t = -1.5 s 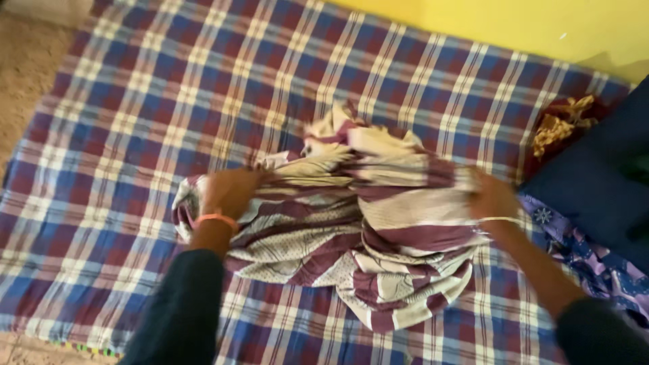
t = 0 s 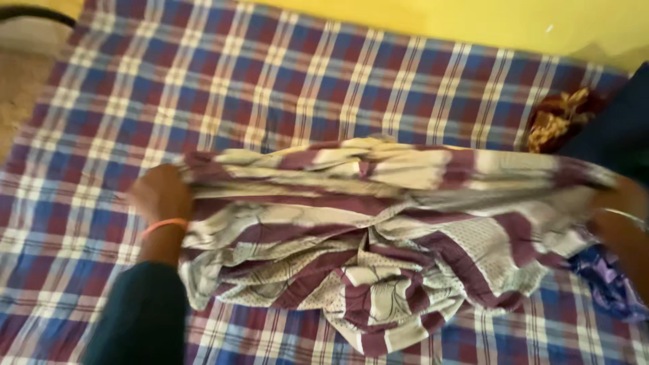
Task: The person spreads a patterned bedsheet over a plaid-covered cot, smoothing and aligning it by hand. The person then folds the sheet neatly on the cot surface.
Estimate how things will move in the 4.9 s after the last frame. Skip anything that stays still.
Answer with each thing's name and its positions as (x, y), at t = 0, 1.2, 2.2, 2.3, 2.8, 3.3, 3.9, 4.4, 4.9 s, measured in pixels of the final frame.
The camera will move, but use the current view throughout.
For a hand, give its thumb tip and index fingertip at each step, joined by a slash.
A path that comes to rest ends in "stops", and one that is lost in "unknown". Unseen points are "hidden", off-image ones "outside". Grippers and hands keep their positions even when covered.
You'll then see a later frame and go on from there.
maroon and cream striped bedsheet: (380, 233) (383, 221) (375, 219) (390, 208) (354, 174) (336, 174) (359, 159) (376, 171) (372, 181)
left hand: (179, 177)/(179, 183) (211, 187)/(202, 182) (225, 125)/(221, 125) (205, 106)/(202, 105) (278, 219)/(250, 178) (227, 193)/(225, 182) (265, 202)/(267, 167) (277, 179)/(277, 156) (282, 186)/(281, 165)
right hand: (557, 198)/(562, 184) (483, 190)/(511, 161) (484, 182)/(496, 183) (494, 163)/(510, 159) (412, 205)/(442, 175) (405, 202)/(422, 189) (357, 223)/(389, 180) (352, 243)/(382, 210) (347, 232)/(374, 204)

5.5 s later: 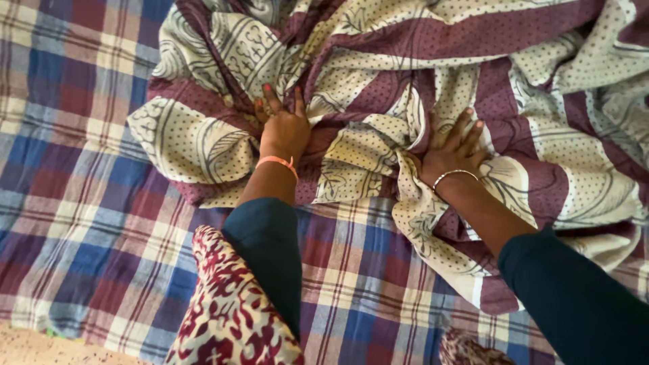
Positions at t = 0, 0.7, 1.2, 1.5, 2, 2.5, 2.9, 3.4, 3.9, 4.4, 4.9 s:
maroon and cream striped bedsheet: (416, 91) (407, 76) (396, 67) (391, 43) (388, 13) outside outside outside (481, 45) (480, 48) (503, 34)
left hand: (296, 120)/(294, 88) (289, 119)/(290, 87) (277, 111)/(275, 76) (273, 96)/(271, 59) (265, 78)/(263, 38) (268, 60)/(265, 29) (274, 56)/(265, 29) (281, 56)/(272, 30) (391, 161)/(369, 117) (395, 156)/(368, 130) (387, 149)/(379, 147)
right hand: (401, 151)/(436, 109) (400, 146)/(431, 108) (401, 140)/(435, 110) (402, 123)/(426, 100) (404, 98)/(418, 85) (413, 62)/(421, 49) (411, 48)/(422, 34) (427, 51)/(433, 35) (473, 180)/(486, 129) (490, 154)/(489, 121) (500, 146)/(495, 116)

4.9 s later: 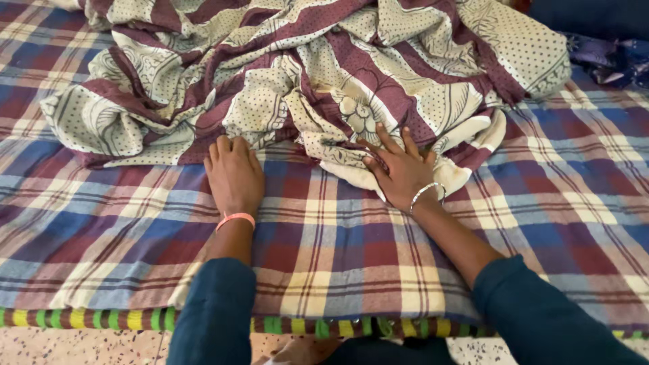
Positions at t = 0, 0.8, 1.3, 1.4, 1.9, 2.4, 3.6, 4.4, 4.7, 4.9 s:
maroon and cream striped bedsheet: (309, 56) (306, 46) (333, 104) (343, 108) (346, 139) (335, 135) (301, 114) (319, 116) (325, 115) (327, 120)
left hand: (252, 149)/(245, 147) (235, 164)/(231, 154) (129, 190)/(129, 185) (98, 207)/(94, 198) (274, 222)/(235, 165) (149, 212)/(156, 215) (240, 195)/(213, 188) (235, 193)/(214, 185) stops
right hand: (363, 161)/(360, 141) (379, 162)/(382, 151) outside outside (501, 208)/(513, 166) (590, 179)/(593, 170) (374, 215)/(362, 168) (369, 210)/(366, 189) (369, 216)/(369, 191) (371, 218)/(372, 189)

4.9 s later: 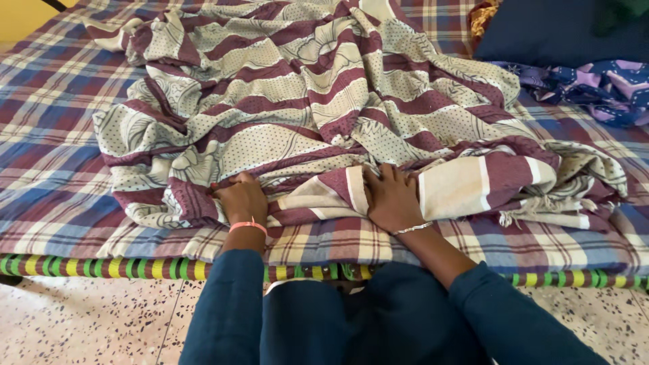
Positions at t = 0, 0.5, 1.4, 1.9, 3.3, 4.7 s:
maroon and cream striped bedsheet: (330, 120) (329, 114) (331, 112) (329, 123) (321, 122) (347, 127)
left hand: (255, 182)/(236, 177) (250, 187)/(234, 179) (254, 188)/(242, 183) (253, 192)/(240, 185) (314, 149)/(306, 147) (274, 156)/(279, 131)
right hand: (367, 190)/(367, 169) (365, 195)/(364, 171) (362, 188)/(363, 165) (360, 190)/(361, 168) (468, 133)/(482, 114) (521, 153)/(513, 126)

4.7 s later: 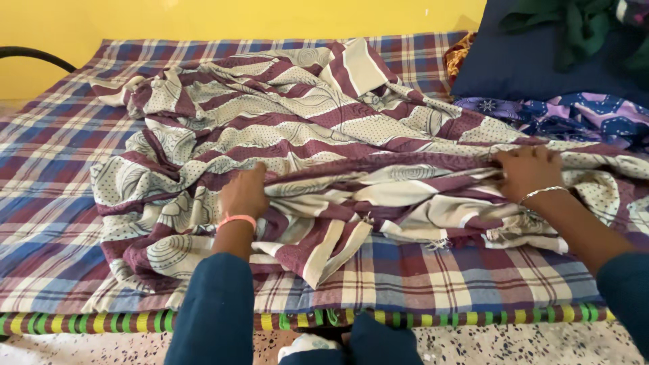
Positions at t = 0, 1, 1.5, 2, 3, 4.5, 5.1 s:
maroon and cream striped bedsheet: (330, 162) (330, 149) (322, 142) (316, 140) (316, 150) (263, 135) (241, 112)
left hand: (262, 192)/(266, 168) (265, 188)/(273, 175) (273, 202)/(275, 185) (240, 199)/(235, 186) (250, 204)/(247, 199) (194, 174)/(159, 157) (157, 102)/(130, 92)
right hand: (495, 181)/(486, 156) (560, 178)/(563, 153) (382, 202)/(379, 158) (419, 183)/(409, 154) (358, 201)/(358, 175) (226, 201)/(222, 177) (195, 114)/(203, 103)

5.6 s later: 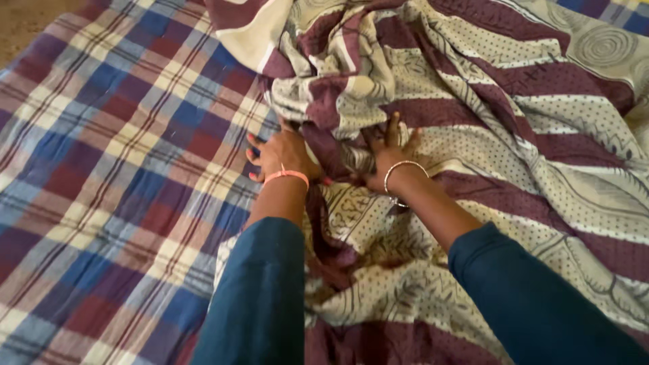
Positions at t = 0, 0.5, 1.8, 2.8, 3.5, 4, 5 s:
maroon and cream striped bedsheet: (456, 177) (465, 182) (464, 202) (433, 199) (406, 188) (417, 221) (362, 231)
left hand: (329, 180)/(276, 115) (326, 183)/(289, 137) (316, 203)/(289, 158) (225, 96)/(214, 72) (253, 158)/(214, 125) (267, 208)/(224, 172) (226, 177)/(223, 123)
right hand: (348, 181)/(362, 127) (354, 192)/(365, 145) (356, 202)/(365, 158) (298, 118)/(321, 134) (289, 179)/(315, 130) (286, 262)/(308, 252) (260, 198)/(259, 156)

